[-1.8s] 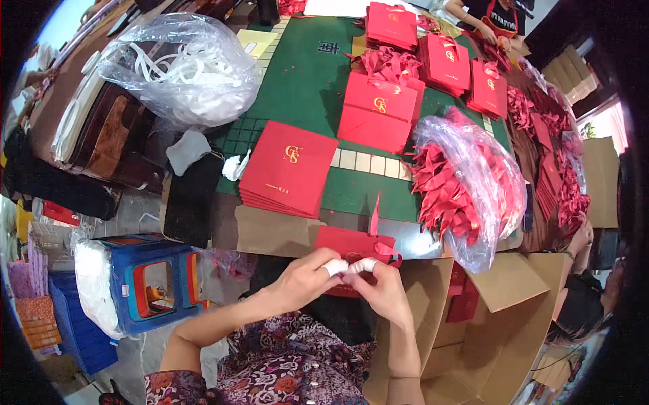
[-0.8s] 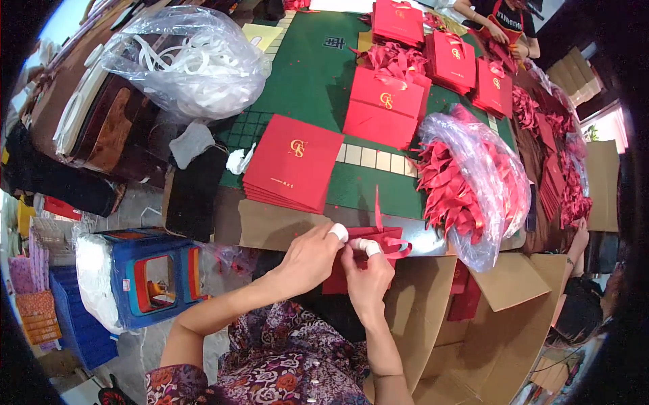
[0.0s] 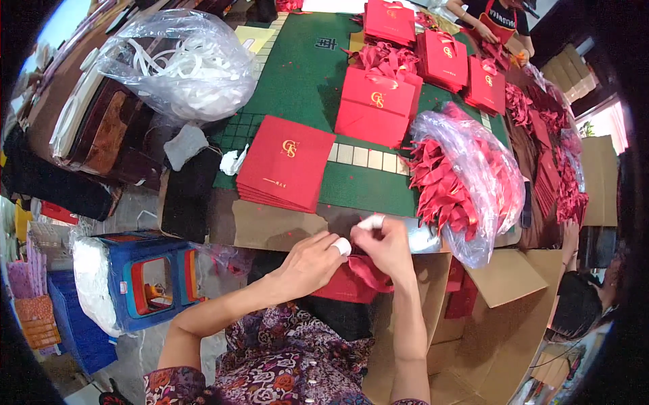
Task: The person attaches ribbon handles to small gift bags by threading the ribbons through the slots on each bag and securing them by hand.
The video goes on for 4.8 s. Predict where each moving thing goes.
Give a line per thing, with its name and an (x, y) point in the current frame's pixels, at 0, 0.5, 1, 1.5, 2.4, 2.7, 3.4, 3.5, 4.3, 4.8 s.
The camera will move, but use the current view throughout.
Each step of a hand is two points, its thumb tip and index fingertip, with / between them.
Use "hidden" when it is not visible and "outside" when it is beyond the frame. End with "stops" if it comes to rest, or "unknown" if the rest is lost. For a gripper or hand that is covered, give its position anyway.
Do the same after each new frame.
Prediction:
red paper gift bag with gold logo: (345, 277) (350, 269) (349, 273) (349, 271) (348, 276) (336, 277) (353, 279) (349, 264) (348, 264) (340, 253)
red satin ribbon: (367, 273) (361, 268) (365, 268) (367, 266) (389, 222) (404, 222) (373, 216) (364, 208) (357, 206) (357, 206)
red satin ribbon: hidden hidden hidden hidden hidden hidden hidden hidden (411, 220) (391, 227)
left hand: (346, 260)/(342, 252) (344, 243)/(341, 236) (356, 229)/(349, 219) (358, 227)/(354, 220) (341, 269)/(336, 244) (339, 270)/(338, 240) (345, 270)/(350, 242) (339, 265)/(346, 238) (355, 264)/(366, 240) (354, 281)/(359, 272)
right hand: (353, 233)/(356, 233) (366, 218)/(378, 216) (370, 222)/(370, 214) (366, 225)/(362, 218) (392, 191)/(395, 187) (352, 246)/(363, 233) (380, 246)/(376, 235) (376, 242)/(376, 229) (382, 263)/(388, 257) (356, 287)/(361, 276)

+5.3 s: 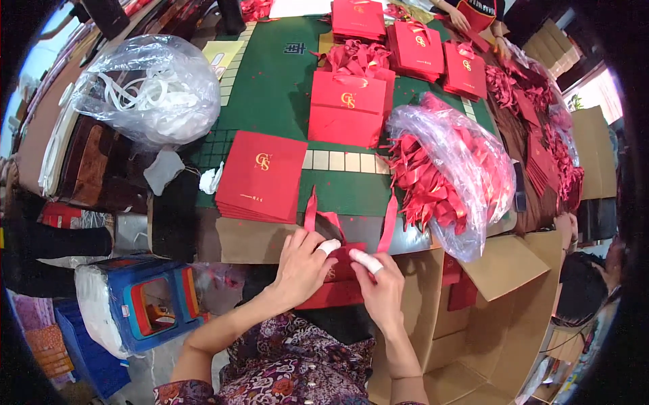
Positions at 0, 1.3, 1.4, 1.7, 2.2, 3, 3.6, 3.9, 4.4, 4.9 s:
red paper gift bag with gold logo: (335, 276) (330, 283) (330, 283) (335, 287) (328, 274) (317, 273) (317, 273) (313, 276) (310, 278) (317, 280)
red satin ribbon: (387, 231) (387, 232) (387, 232) (368, 275) (355, 269) (321, 258) (344, 278) (349, 259) (353, 260) (332, 267)
left hand: (334, 261)/(338, 243) (337, 279)/(343, 272) (336, 280)/(343, 273) (344, 281)/(341, 275) (339, 257)/(333, 245) (320, 282)/(332, 278) (310, 292)/(313, 296) (292, 262)/(292, 241) (296, 263)/(298, 254) (307, 268)/(303, 257)
right hand: (355, 266)/(357, 253) (356, 265)/(356, 260) (356, 267)/(356, 262) (352, 237)/(356, 238) (363, 279)/(368, 272) (343, 262)/(351, 256) (336, 334)/(339, 327) (312, 267)/(316, 263) (309, 264)/(314, 261) (327, 257)/(329, 250)

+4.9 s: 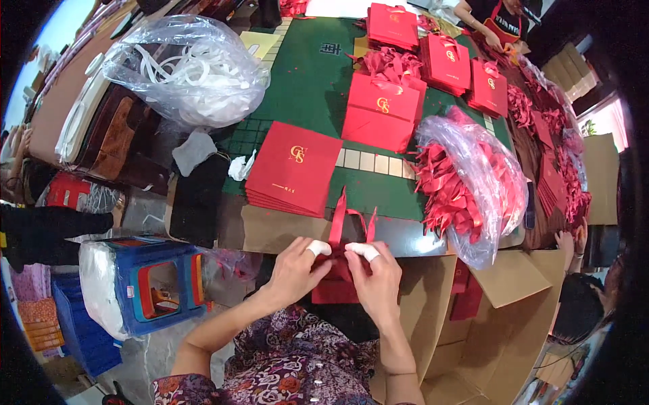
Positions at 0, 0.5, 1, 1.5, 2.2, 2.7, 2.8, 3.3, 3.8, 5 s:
red paper gift bag with gold logo: (338, 275) (345, 282) (341, 284) (343, 278) (343, 282) (346, 280) (351, 272) (346, 287) (376, 117) (375, 115)
red paper gift bag with gold logo: (294, 165) (294, 165) (294, 165) (294, 165) (294, 165) (294, 165) (294, 165) (294, 165) (294, 165) (327, 222)
red satin ribbon: (341, 215) (341, 215) (341, 215) (341, 215) (341, 215) (341, 215) (390, 227) (388, 239) (389, 58) hidden
red satin ribbon: (355, 263) (362, 290) (352, 286) (362, 281) (361, 286) (360, 292) (363, 287) (387, 246) (396, 88) (380, 89)
left hand: (329, 263)/(327, 251) (336, 271)/(339, 265) (335, 263)/(333, 256) (348, 244)/(341, 227) (352, 251)/(346, 243) (355, 253)/(355, 235) (350, 252)/(352, 228) (336, 276)/(334, 257) (357, 100)/(354, 87) (341, 198)/(331, 181)
right hand: (351, 254)/(353, 247) (344, 260)/(347, 255) (346, 239)/(349, 240) (390, 235)/(399, 239) (363, 253)/(361, 247) (366, 249)/(363, 246) (374, 246)/(372, 244) (401, 211)/(398, 209) (405, 247)/(406, 241) (369, 268)/(369, 257)

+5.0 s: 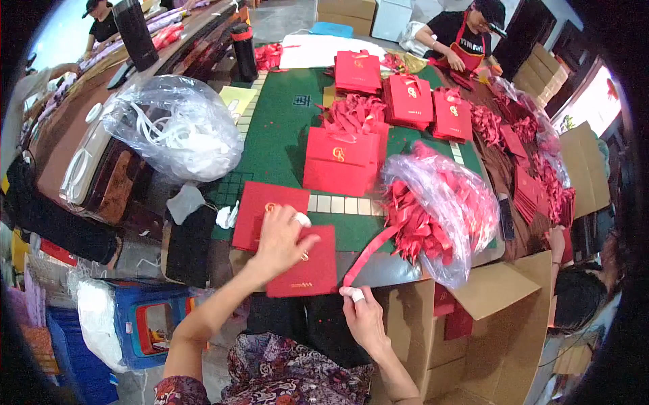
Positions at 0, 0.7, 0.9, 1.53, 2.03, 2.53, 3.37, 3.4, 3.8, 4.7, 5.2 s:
red paper gift bag with gold logo: (302, 261) (326, 296) (327, 297) (329, 297) (328, 298) (327, 304) (328, 296) (329, 294) (339, 293) (336, 287) (332, 294)
red satin ribbon: (368, 252) (386, 256) (385, 257) (381, 254) (379, 255) (383, 254) (360, 281) (359, 281) (364, 287) (362, 279) (355, 277)
left hand: (315, 239)/(304, 225) (330, 280)/(331, 269) (331, 282)/(333, 272) (333, 284)/(339, 275) (332, 284)/(335, 274) (338, 294)/(341, 286) (341, 284)/(334, 275) (342, 281)/(335, 271) (346, 281)/(345, 265) (345, 299)/(358, 303) (314, 284)/(312, 263)
right hand: (348, 300)/(346, 289) (346, 287)/(352, 282) (346, 285)/(351, 281) (342, 285)/(350, 282) (346, 287)/(351, 280) (352, 278)/(357, 276) (382, 282)/(378, 271) (382, 288)/(378, 276) (363, 290)/(363, 286) (340, 331)/(335, 327) (333, 285)/(336, 278)

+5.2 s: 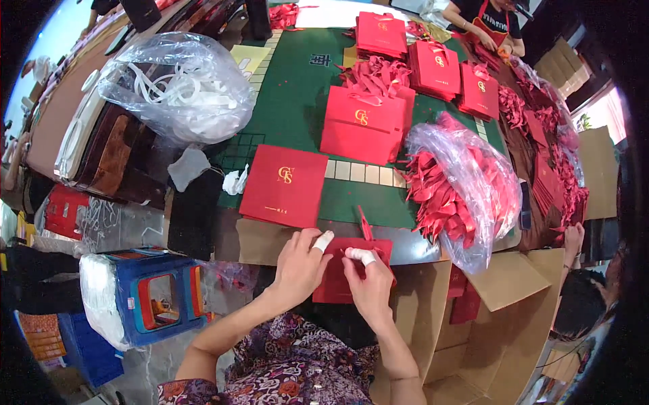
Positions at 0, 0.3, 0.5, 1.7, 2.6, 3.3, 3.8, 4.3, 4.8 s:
red paper gift bag with gold logo: (347, 270) (345, 272) (346, 273) (357, 278) (362, 280) (361, 281) (362, 278) (345, 282) (346, 287)
red satin ribbon: (373, 253) (370, 244) (370, 242) (377, 237) (376, 284) (379, 287) (384, 241) (376, 236) (364, 223)
left hand: (328, 258)/(328, 236) (330, 257)/(330, 244) (334, 256)/(334, 247) (350, 267)/(350, 260) (358, 253)/(350, 240) (364, 241)/(359, 237) (357, 282)/(355, 248) (339, 281)/(335, 253) (362, 313)/(358, 269)
right hand: (348, 261)/(353, 253) (344, 257)/(348, 253) (344, 257)/(350, 253) (367, 249)/(370, 246) (375, 231)/(380, 227) (373, 238)/(372, 233) (391, 221)/(388, 221) (398, 221)/(412, 211) (381, 268)/(373, 248)

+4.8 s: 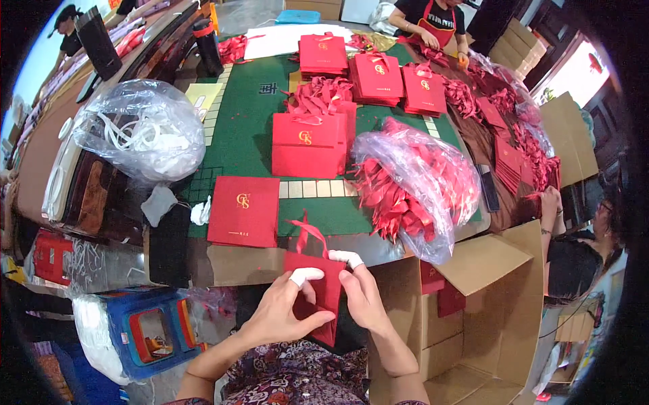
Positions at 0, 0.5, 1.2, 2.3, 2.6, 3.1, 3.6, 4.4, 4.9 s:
red paper gift bag with gold logo: (313, 296) (309, 284) (312, 286) (314, 292) (308, 293) (320, 298) (315, 283) (307, 281) (307, 281)
red satin ribbon: hidden hidden (360, 248) (360, 243) (361, 243) (351, 296) (341, 280) (343, 289) (337, 273)
left hand: (332, 317)/(320, 277) (319, 278)/(314, 257) (315, 276)/(313, 258) (314, 279)/(318, 271) (319, 285)/(322, 277) (327, 291)/(324, 283) (321, 266)/(317, 257) (294, 311)/(305, 302) (297, 296)/(294, 285)
right hand: (343, 273)/(333, 256) (381, 233)/(381, 225) (325, 282)/(330, 275) (326, 274)/(337, 265) (330, 270)/(335, 266) (339, 240)/(342, 242) (344, 293)/(349, 289) (351, 277)/(351, 272) (301, 302)/(303, 286)

